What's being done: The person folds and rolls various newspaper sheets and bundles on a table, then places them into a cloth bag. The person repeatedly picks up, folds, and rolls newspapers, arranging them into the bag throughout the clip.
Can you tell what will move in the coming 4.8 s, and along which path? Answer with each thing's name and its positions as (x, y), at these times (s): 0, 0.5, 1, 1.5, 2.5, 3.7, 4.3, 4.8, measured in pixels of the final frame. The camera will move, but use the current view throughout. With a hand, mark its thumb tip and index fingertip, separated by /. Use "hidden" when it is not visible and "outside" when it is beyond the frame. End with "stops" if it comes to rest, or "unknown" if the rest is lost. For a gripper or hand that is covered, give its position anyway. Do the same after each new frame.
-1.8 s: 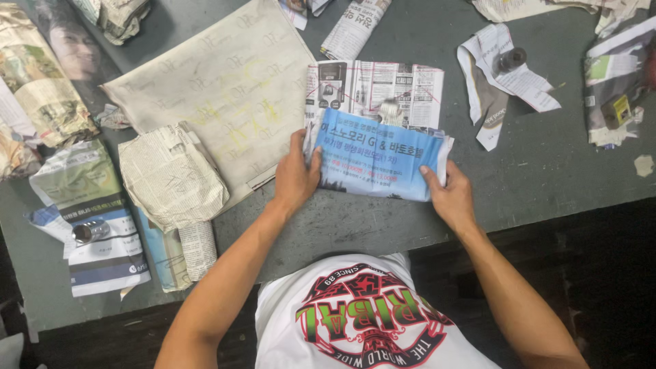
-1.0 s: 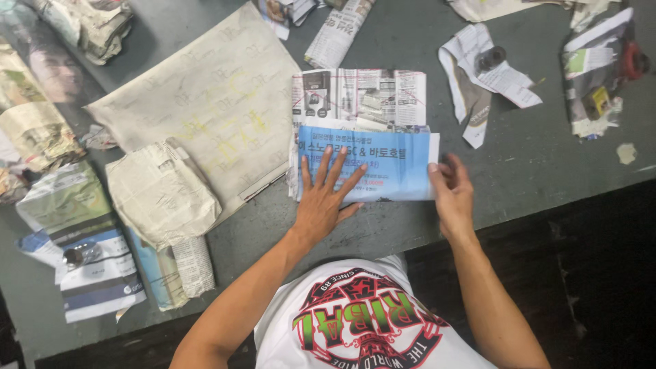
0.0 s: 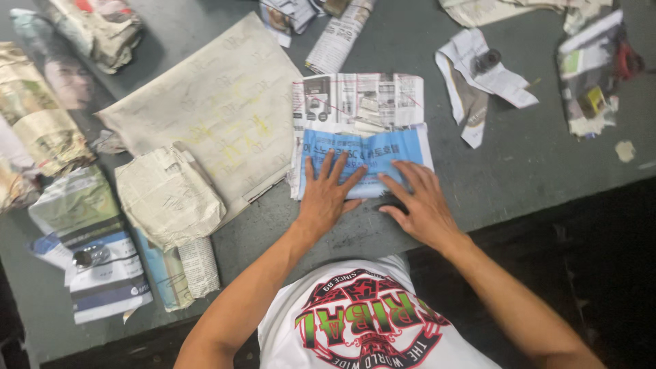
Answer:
newspaper sheet with blue ad and photo strip: (360, 138) (369, 161) (368, 163) (357, 181) (352, 150) (378, 146) (380, 101) (409, 83)
cream cloth bag: (213, 121) (213, 121) (213, 121) (213, 121) (213, 121) (218, 119) (236, 150) (242, 137)
left hand: (361, 203)/(364, 168) (344, 192)/(335, 185) (342, 184)/(332, 165) (351, 187)/(347, 168) (353, 143)/(351, 113) (208, 103)/(174, 85) (296, 185)/(271, 159) (201, 214)/(180, 203)
right hand: (386, 211)/(384, 178) (398, 194)/(390, 179) (393, 203)/(379, 183) (380, 210)/(376, 182) (371, 165)/(366, 135) (400, 180)/(403, 152) (383, 113)/(387, 87) (405, 124)/(409, 96)

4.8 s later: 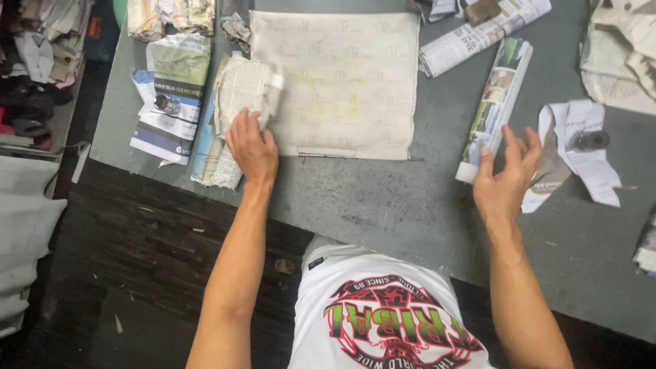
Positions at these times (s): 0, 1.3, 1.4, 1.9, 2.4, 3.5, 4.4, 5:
cream cloth bag: (334, 86) (344, 94) (347, 94) (349, 112) (353, 135) (353, 133) (354, 126) (341, 115)
flat folded beige newspaper bundle: (247, 97) (490, 130) (484, 131) (476, 132) (478, 129) (492, 122) stops
left hand: (265, 129)/(255, 110) (324, 165)/(330, 141) (325, 165)/(329, 146) (338, 175)/(342, 163) (355, 197)/(363, 183) (349, 213)/(366, 192) (337, 185)/(346, 181) (324, 134)/(340, 125)
right hand: (485, 153)/(505, 129) (502, 137)/(537, 121) (499, 139)/(544, 121) (487, 144)/(543, 131) (493, 151)/(523, 127) (396, 217)/(394, 210) (340, 195)/(336, 210) (342, 195)/(350, 190)

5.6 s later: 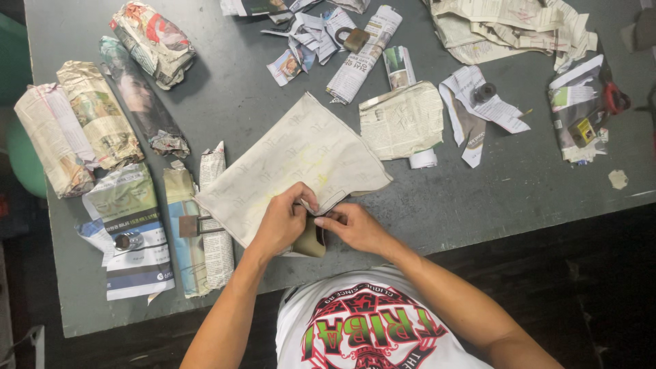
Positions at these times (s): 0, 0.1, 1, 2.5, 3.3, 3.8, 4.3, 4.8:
cream cloth bag: (294, 169) (294, 169) (292, 171) (281, 169) (291, 169) (303, 180) (304, 184) (306, 198)
flat folded beige newspaper bundle: (402, 121) (402, 121) (402, 121) (393, 113) (339, 196) hidden hidden hidden
left hand: (301, 209)/(314, 202) (308, 219)/(319, 202) (227, 141)/(223, 135) (276, 208)/(271, 191) (315, 189)/(311, 178) (350, 216)/(345, 207) (336, 229)/(328, 213) (255, 147)/(250, 138)
right hand: (320, 223)/(324, 226) (325, 217)/(325, 221) (343, 221)/(337, 224) (405, 101)/(423, 73) (320, 223)/(313, 206) (297, 239)/(289, 229) (331, 241)/(330, 236) (387, 222)/(386, 209)

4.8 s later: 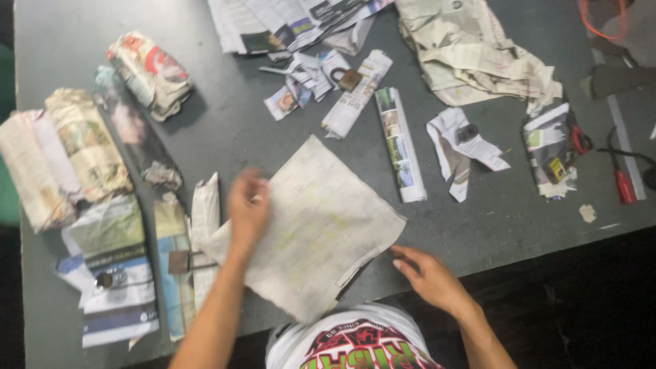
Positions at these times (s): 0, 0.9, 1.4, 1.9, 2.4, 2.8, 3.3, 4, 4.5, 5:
cream cloth bag: (308, 228) (308, 228) (308, 228) (286, 227) (304, 230) (304, 225) (280, 216) (294, 227) (312, 217) (319, 203)
thick newspaper bundle with red print: (150, 75) (163, 51) (283, 144) (437, 255) (481, 289) (466, 287) (471, 284) (448, 249) (466, 242) (491, 305)
left hand: (264, 184)/(259, 174) (190, 88)/(145, 57) (252, 193)/(261, 170) (368, 268)/(355, 232) (360, 286)/(354, 262) (375, 266)/(371, 252) (320, 242)/(323, 241) (355, 250)/(353, 238) (305, 219)/(315, 209) (359, 249)/(373, 210)
right hand: (397, 263)/(395, 249) (405, 274)/(409, 259) (372, 231)/(385, 190) (416, 247)/(403, 233) (446, 275)/(436, 261) (421, 272)/(415, 260) (410, 271)/(410, 254) (362, 244)/(366, 233) (386, 238)/(386, 227) (437, 291)/(410, 279)

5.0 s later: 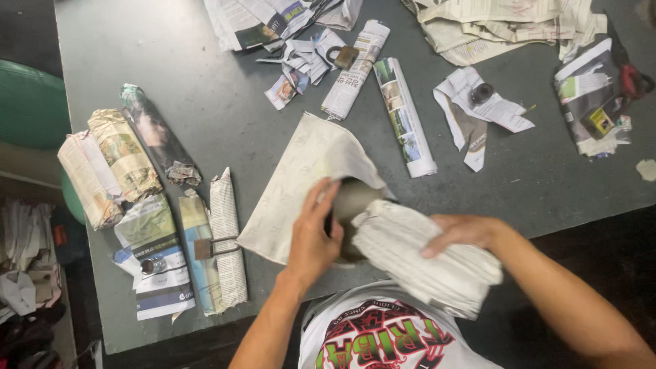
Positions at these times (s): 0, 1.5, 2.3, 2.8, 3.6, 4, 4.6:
cream cloth bag: (308, 184) (309, 212) (298, 224) (294, 216) (302, 210) (302, 210) (308, 214)
thin black-and-white text newspaper roll: (228, 241) (228, 241) (228, 241) (228, 241) (214, 224) (249, 210) (435, 231)
long-shackle padlock: (205, 248) (205, 248) (201, 254) (205, 250) (247, 214) stops
left hand: (334, 221)/(338, 183) (351, 237)/(341, 202) (209, 259)/(180, 254) (205, 250)/(182, 240) (233, 235)/(205, 214) (256, 220)/(227, 193) (372, 247)/(371, 202)
right hand: (427, 257)/(407, 249) (334, 252)/(326, 229) (382, 233)/(375, 222) (377, 229)/(375, 217) (387, 237)/(386, 223) (364, 217)/(360, 200) (419, 227)/(417, 214)

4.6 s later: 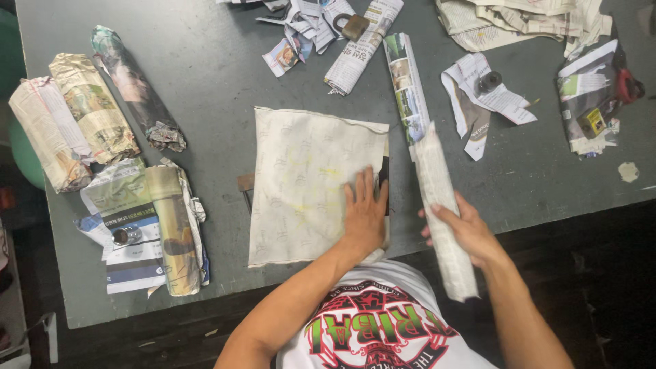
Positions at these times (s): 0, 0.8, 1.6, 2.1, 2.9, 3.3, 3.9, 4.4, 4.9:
cream cloth bag: (318, 187) (313, 183) (282, 196) (244, 142) (271, 136) (272, 109) (272, 109) (292, 131) (327, 128)
thin black-and-white text newspaper roll: (444, 213) (360, 234) hidden hidden hidden hidden hidden hidden hidden
blue and yellowish newspaper roll: (176, 230) (176, 230) (176, 230) (176, 230) (193, 221) (206, 218) (289, 173) (409, 177) (388, 231)
left hand: (381, 226)/(385, 179) (326, 265)/(336, 231) (344, 245)/(336, 202) (276, 204)/(253, 158) (206, 226)/(174, 224) (217, 218)/(198, 208) (298, 175)/(279, 160) (350, 140)/(322, 116) (316, 173)/(320, 146)
right hand: (434, 208)/(431, 195) (321, 181)/(306, 199) (316, 205)/(310, 207) (286, 170)/(289, 163) (350, 164)/(345, 155) (357, 189)/(350, 176) (326, 159)/(310, 144) (407, 169)/(406, 158) (380, 214)/(366, 206)

